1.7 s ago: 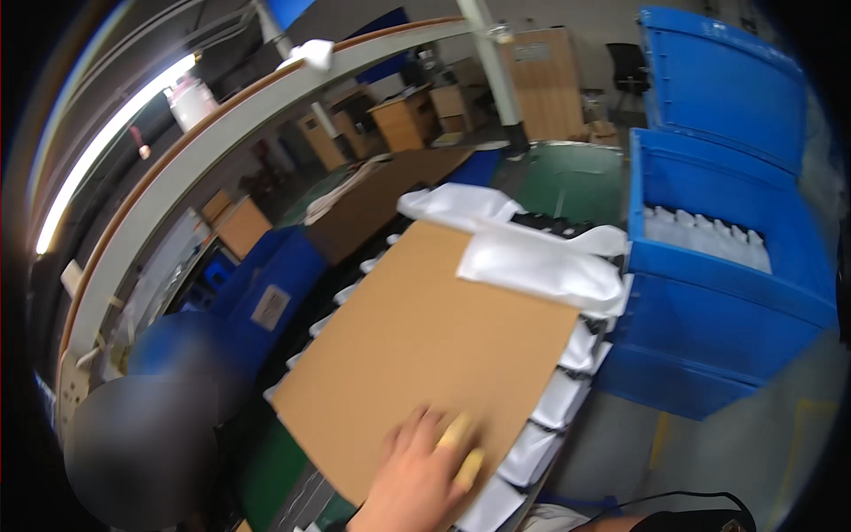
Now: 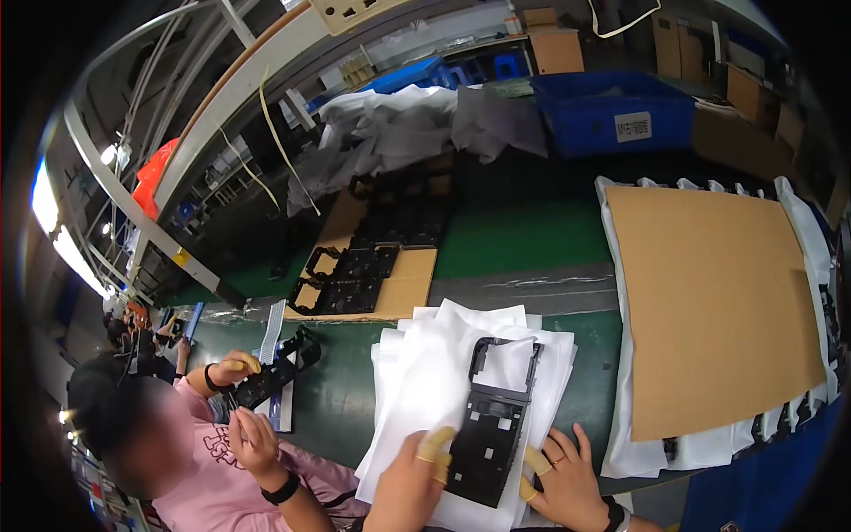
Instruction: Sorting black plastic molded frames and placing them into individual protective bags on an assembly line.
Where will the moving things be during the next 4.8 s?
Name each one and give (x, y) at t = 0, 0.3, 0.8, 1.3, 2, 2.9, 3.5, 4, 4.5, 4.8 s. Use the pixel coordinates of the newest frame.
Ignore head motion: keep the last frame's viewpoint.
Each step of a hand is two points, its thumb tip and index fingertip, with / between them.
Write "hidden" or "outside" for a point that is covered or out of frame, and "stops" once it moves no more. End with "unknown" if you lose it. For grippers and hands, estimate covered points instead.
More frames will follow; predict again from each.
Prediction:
black plastic molded frame: (491, 423) (491, 422) (479, 411) (453, 415) (427, 403) (340, 371) (331, 380) hidden hidden hidden
white foam protective bag: (445, 406) (460, 418) stops
white foam protective bag: (812, 329) (812, 329) (812, 329) (812, 329) (812, 329) (812, 329) (812, 329) (812, 329) (812, 329) (815, 351)
left hand: (463, 471)/(449, 431) (421, 454)/(396, 420) (462, 480)/(442, 460) (434, 488)/(419, 453) (366, 420)/(404, 393) (355, 435)/(340, 416) (356, 421)/(335, 403) (352, 347)/(333, 322) (768, 333)/(783, 292) (783, 348)/(788, 319)

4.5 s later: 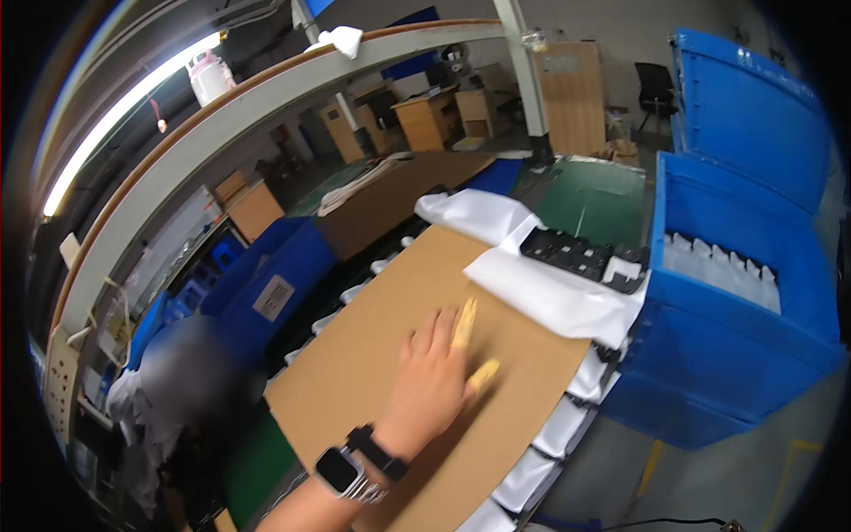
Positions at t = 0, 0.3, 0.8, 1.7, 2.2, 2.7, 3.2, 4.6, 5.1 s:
black plastic molded frame: (582, 258) (589, 259) (560, 305) (453, 432) (405, 449) (405, 449) (405, 449) (346, 496) (353, 498)
white foam protective bag: (552, 295) (572, 299) (527, 365) (367, 480) outside outside outside outside outside
left hand: (482, 371)/(464, 322) (531, 339)/(515, 311) (413, 492)/(396, 467) (354, 509)/(350, 504) outside outside outside outside (349, 522)/(341, 488)

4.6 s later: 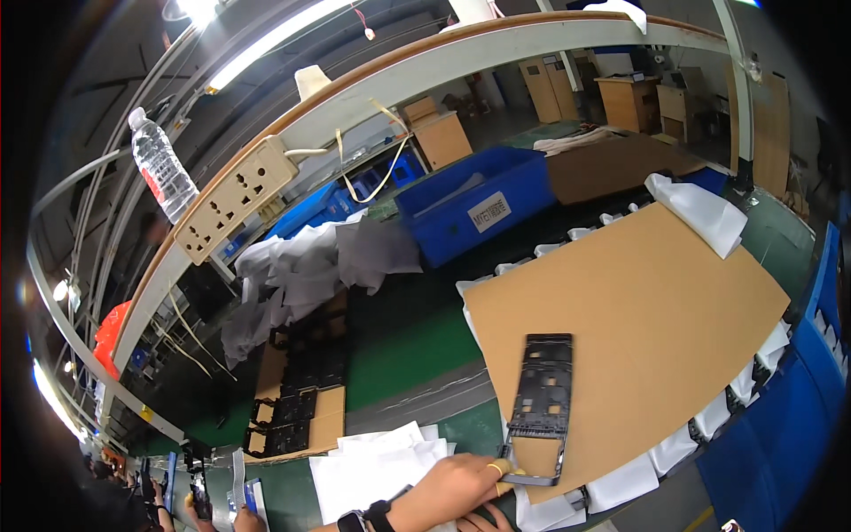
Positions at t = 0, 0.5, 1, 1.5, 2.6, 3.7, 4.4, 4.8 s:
black plastic molded frame: (541, 406) (526, 414) (490, 405) (423, 442) (401, 440) (395, 450) stops
left hand: (511, 488)/(515, 464) (486, 440)/(505, 405) (456, 459)/(444, 437) (409, 490)/(402, 463) (370, 418)/(402, 421) (370, 427)/(392, 422) (373, 424)/(397, 424) (371, 425)/(398, 427)

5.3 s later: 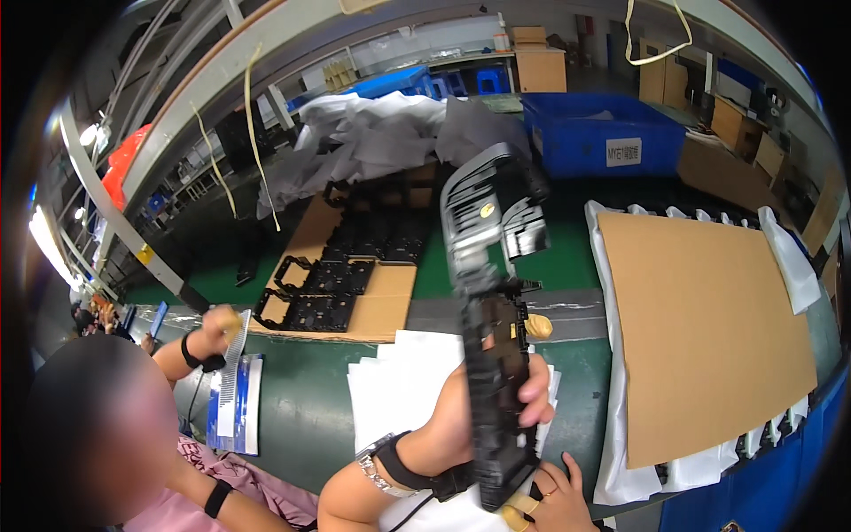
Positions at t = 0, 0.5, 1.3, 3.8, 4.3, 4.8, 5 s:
black plastic molded frame: (495, 326) (518, 336) (284, 362) (292, 360) stops
stack of white foam bags: (445, 426) (445, 426) (445, 426) (549, 488) (567, 441) (541, 434) (519, 423)
left hand: (503, 358)/(527, 388) (507, 341)/(535, 353) (306, 371)/(293, 353) outside/(484, 490) (461, 519)/(454, 449) (453, 504)/(441, 448) (446, 514)/(428, 429)
right hand: (510, 510)/(495, 485) (511, 506)/(498, 483) (506, 510)/(495, 482) (639, 490)/(621, 413) (620, 492)/(614, 452) (614, 498)/(596, 441) (582, 512)/(568, 461)

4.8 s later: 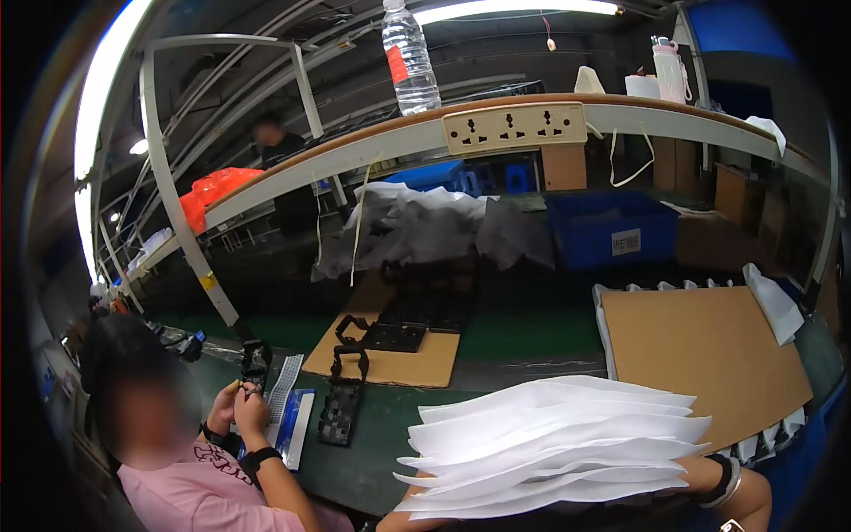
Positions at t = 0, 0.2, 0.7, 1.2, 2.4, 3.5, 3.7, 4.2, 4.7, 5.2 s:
stack of white foam bags: (552, 448) (536, 424) (529, 389) (535, 356) (609, 204) (588, 208) stops
white foam protective bag: (774, 305) (774, 305) (774, 305) (774, 305) (774, 305) (774, 305) (774, 305) (759, 297) (714, 301) (506, 409)
left hand: (485, 496)/(475, 456) (483, 493)/(469, 434) (475, 464)/(464, 432) (470, 415)/(475, 401) (470, 489)/(482, 473) (441, 444)/(452, 437) (454, 442)/(464, 437) (465, 444)/(473, 443) (505, 428)/(517, 421) (508, 430)/(513, 412)
right hand: (617, 498)/(598, 463) (588, 488)/(573, 449) (592, 411)/(583, 388) (569, 357)/(562, 345) (610, 203)/(613, 206) (659, 234)/(664, 227) (735, 262)/(753, 236) (762, 335)/(779, 325) (721, 354)/(740, 313) (545, 500)/(555, 444)

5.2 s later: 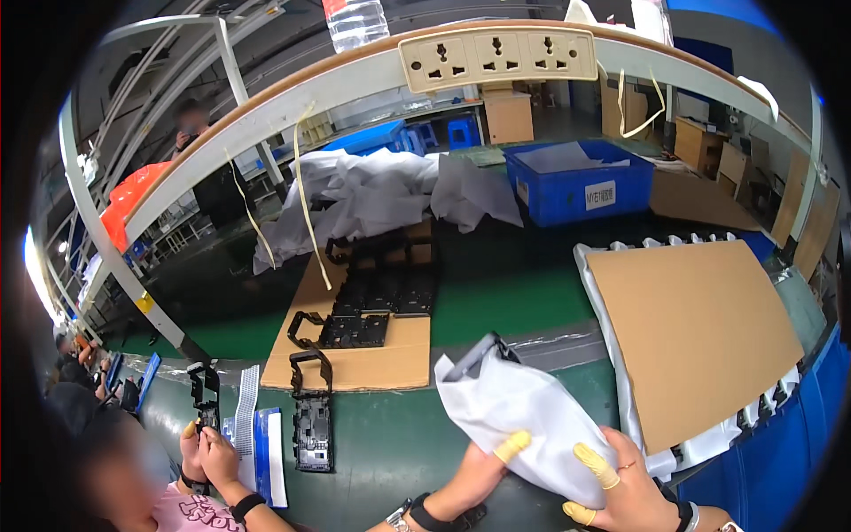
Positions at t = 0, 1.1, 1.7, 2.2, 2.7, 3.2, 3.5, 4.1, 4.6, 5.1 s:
black plastic molded frame: (512, 406) (552, 433) (540, 450) (526, 424) (509, 396) (490, 393) (479, 376) (445, 398) stops
white foam protective bag: (525, 423) (520, 422) (479, 414) (503, 428) stops
left hand: (521, 435)/(520, 409) (509, 438)/(469, 388) (530, 488)/(516, 432) (525, 482)/(500, 438) (470, 458)/(504, 434) (438, 453)/(493, 443) (435, 430)/(488, 398) (382, 407)/(447, 380) (375, 412)/(446, 385) (383, 413)/(447, 384)
right hand: (574, 506)/(581, 450) (547, 531)/(501, 528) outside/(550, 518) outside/(552, 511) outside/(547, 510) outside/(552, 510) stops

